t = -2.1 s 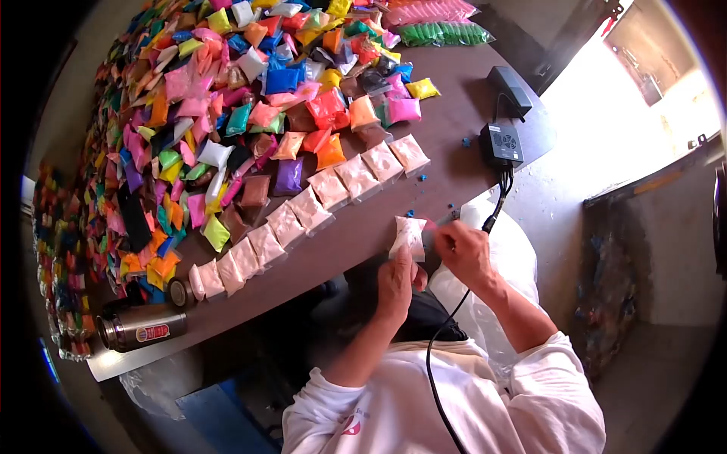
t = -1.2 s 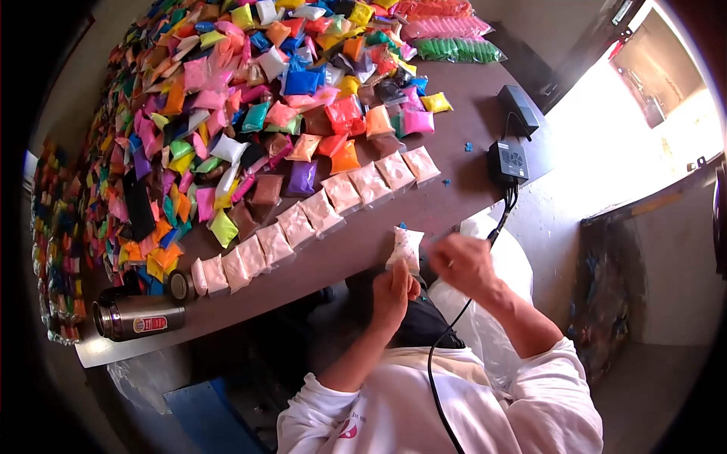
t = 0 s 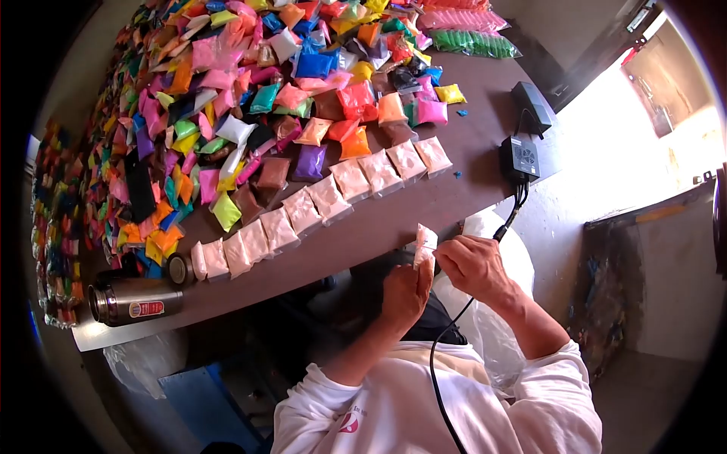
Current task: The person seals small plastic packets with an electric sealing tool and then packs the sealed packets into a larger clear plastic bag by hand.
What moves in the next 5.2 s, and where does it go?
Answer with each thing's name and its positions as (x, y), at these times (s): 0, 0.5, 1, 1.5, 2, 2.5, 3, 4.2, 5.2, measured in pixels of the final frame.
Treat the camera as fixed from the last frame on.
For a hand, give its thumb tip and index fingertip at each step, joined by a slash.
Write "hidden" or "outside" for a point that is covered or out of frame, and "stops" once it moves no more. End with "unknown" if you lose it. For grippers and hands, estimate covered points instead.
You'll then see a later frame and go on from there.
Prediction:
pale peach clay packet: (425, 245) (415, 242) (415, 239) (420, 240) (423, 243) (423, 245) (426, 250) (403, 244) (400, 234)
small pink tool: (432, 249) (443, 213) (433, 224) (423, 235) (424, 228) (424, 221) (425, 223) (430, 220) (406, 238)
left hand: (428, 270)/(424, 261) (415, 259)/(409, 268) (418, 258)/(409, 275) (425, 259)/(416, 276) (427, 261)/(416, 280) (433, 265)/(419, 281) (433, 273)/(418, 287) (403, 244)/(409, 278) (392, 246)/(400, 276)
right hand: (443, 252)/(446, 254) (458, 225)/(456, 218) (438, 241)/(442, 244) (437, 241)/(443, 244) (447, 244)/(447, 242) (431, 224)/(425, 230) (431, 229)/(426, 232) (445, 228)/(445, 229) (422, 244)/(422, 242)

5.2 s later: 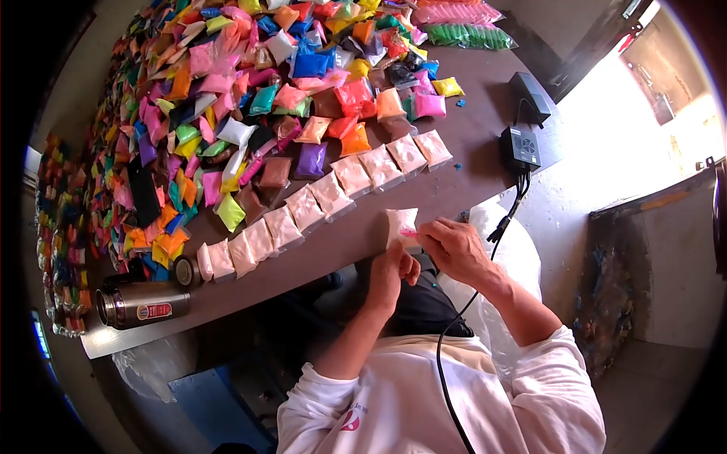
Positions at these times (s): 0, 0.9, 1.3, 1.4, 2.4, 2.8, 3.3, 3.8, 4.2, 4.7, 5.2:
small pink tool: (409, 232) (413, 237) (432, 219) (416, 239) (410, 238) (411, 227) (412, 213) (414, 207) (414, 211) (406, 214) (403, 224)
right hand: (425, 237)/(425, 235) (431, 239)/(432, 239) (443, 228)/(447, 231) (434, 244)/(438, 246) (429, 240)/(433, 240) (425, 241)/(434, 242) (424, 220)/(432, 223) (433, 218)/(438, 220) (431, 218)/(439, 221) (420, 212)/(430, 218) (419, 228)/(427, 227)

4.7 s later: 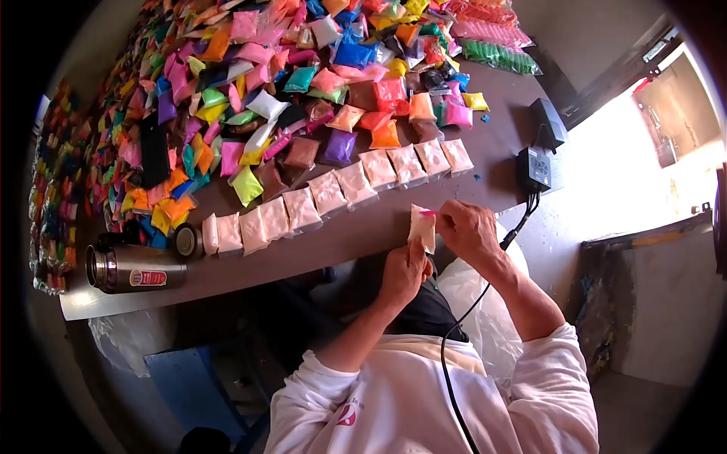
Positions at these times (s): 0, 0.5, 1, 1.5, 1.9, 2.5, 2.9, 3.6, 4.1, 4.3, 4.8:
small pink tool: (428, 213) (424, 222) (422, 231) (429, 236) (450, 201) (452, 203) (427, 226) (420, 225) (425, 217) (419, 237) (415, 238)
left hand: (421, 236)/(426, 273) (420, 242)/(422, 280) (419, 240)/(423, 275) (417, 243)/(422, 281) (414, 240)/(420, 278) (413, 239)/(420, 275) (413, 239)/(417, 277) (414, 240)/(409, 277) (419, 238)/(419, 271) stops
right hand: (442, 214)/(450, 220) (438, 228)/(446, 228) (433, 236)/(443, 240) (438, 245)/(444, 245) (463, 208)/(466, 213) (463, 214)/(464, 215) (444, 234)/(447, 235) (434, 235)/(436, 232) (438, 227)/(438, 227) (433, 240)/(437, 241) (428, 246)/(435, 247)

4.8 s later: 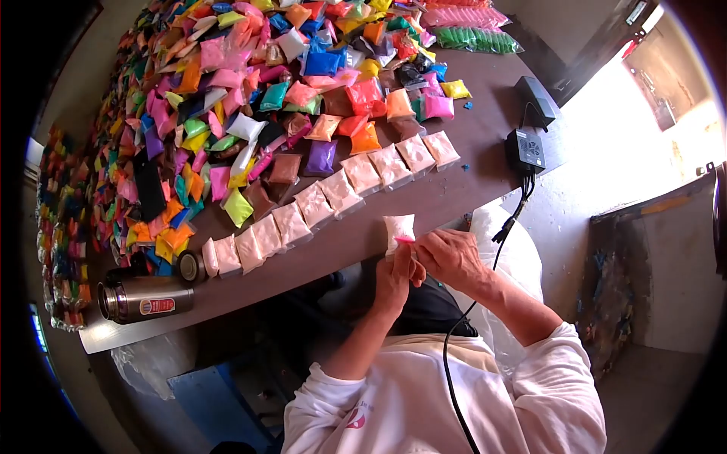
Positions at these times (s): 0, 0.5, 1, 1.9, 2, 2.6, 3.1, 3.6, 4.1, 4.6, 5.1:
small pink tool: (404, 239) (408, 233) (415, 223) (404, 233) (407, 230) (424, 211) (421, 214) (418, 217) (414, 223) (412, 217) (417, 220)
left hand: (403, 239)/(412, 274) (404, 236)/(414, 264) (406, 235)/(409, 270) (412, 244)/(422, 274) (407, 239)/(419, 272) (408, 245)/(418, 278) (409, 244)/(418, 276) (398, 240)/(394, 274) (407, 244)/(402, 279) stops
right hand: (419, 245)/(426, 246) (424, 236)/(433, 239) (426, 228)/(437, 234) (418, 244)/(424, 245) (427, 224)/(431, 226) (441, 218)/(447, 224) (424, 239)/(434, 242) (434, 225)/(437, 226) (431, 226)/(433, 228) (434, 222)/(428, 215) (432, 227)/(435, 230)

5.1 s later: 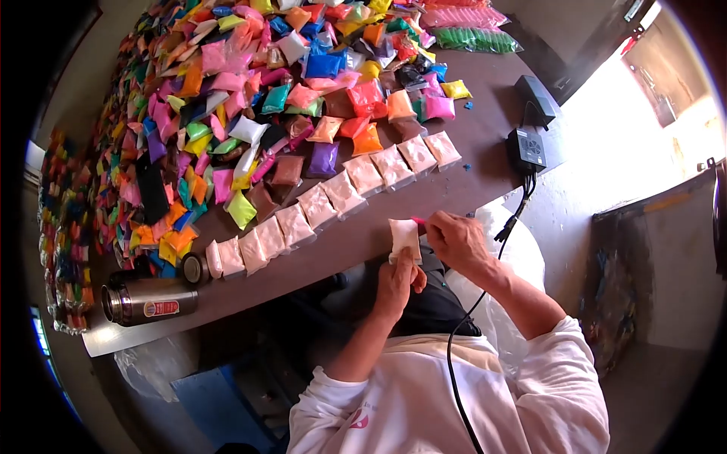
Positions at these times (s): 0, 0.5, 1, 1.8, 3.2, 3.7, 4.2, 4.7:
pale peach clay packet: (404, 238) (402, 236) (395, 235) (372, 241) (397, 231) (403, 232) (411, 238) (410, 240)
small pink tool: (419, 220) (432, 209) (412, 240) (362, 222) (408, 220) (414, 216) (414, 221) (408, 235)
left hand: (407, 246)/(405, 283) (402, 243)/(398, 277) (389, 246)/(384, 279) (357, 250)/(373, 282) (399, 247)/(412, 272) (409, 247)/(412, 272) (418, 254)/(414, 275) (421, 256)/(415, 275)
right hand: (434, 227)/(437, 229) (442, 217)/(443, 217) (419, 246)/(419, 240) (376, 222)/(377, 219) (418, 231)/(419, 229) (423, 224)/(431, 225) (429, 228)/(436, 231) (425, 240)/(432, 243)

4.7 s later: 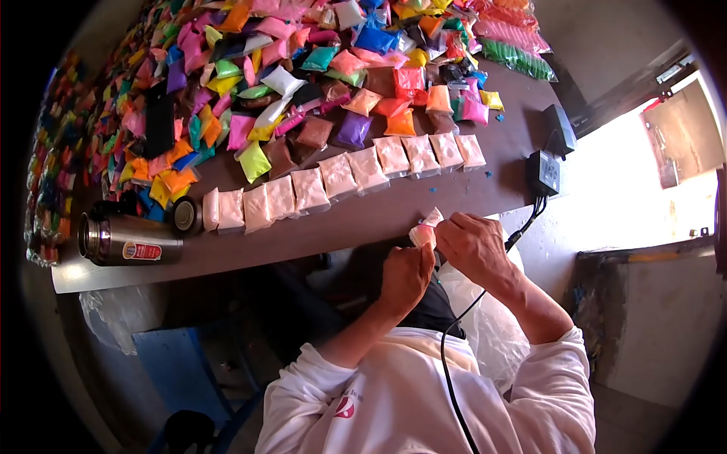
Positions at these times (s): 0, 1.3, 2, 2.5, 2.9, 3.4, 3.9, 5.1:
pale peach clay packet: (425, 230) (433, 236) (435, 233) (432, 232) (426, 230) (413, 224) (410, 227) (403, 226)
small pink tool: (428, 225) hidden (461, 207) (463, 205) (449, 221) (426, 223) (441, 209) (487, 206)
left hand: (433, 248)/(421, 267) (432, 253)/(420, 270) (431, 247)/(419, 265) (430, 245)/(420, 265) (425, 241)/(424, 271) (412, 233)/(417, 267) (403, 236)/(410, 267) (397, 235)/(394, 271)
right hand: (443, 233)/(450, 238) (459, 224)/(463, 228) (470, 217)/(475, 221) (471, 215)/(475, 216) (461, 234)/(464, 234) (442, 230)/(445, 233) (453, 220)/(452, 214) (503, 215)/(496, 208)

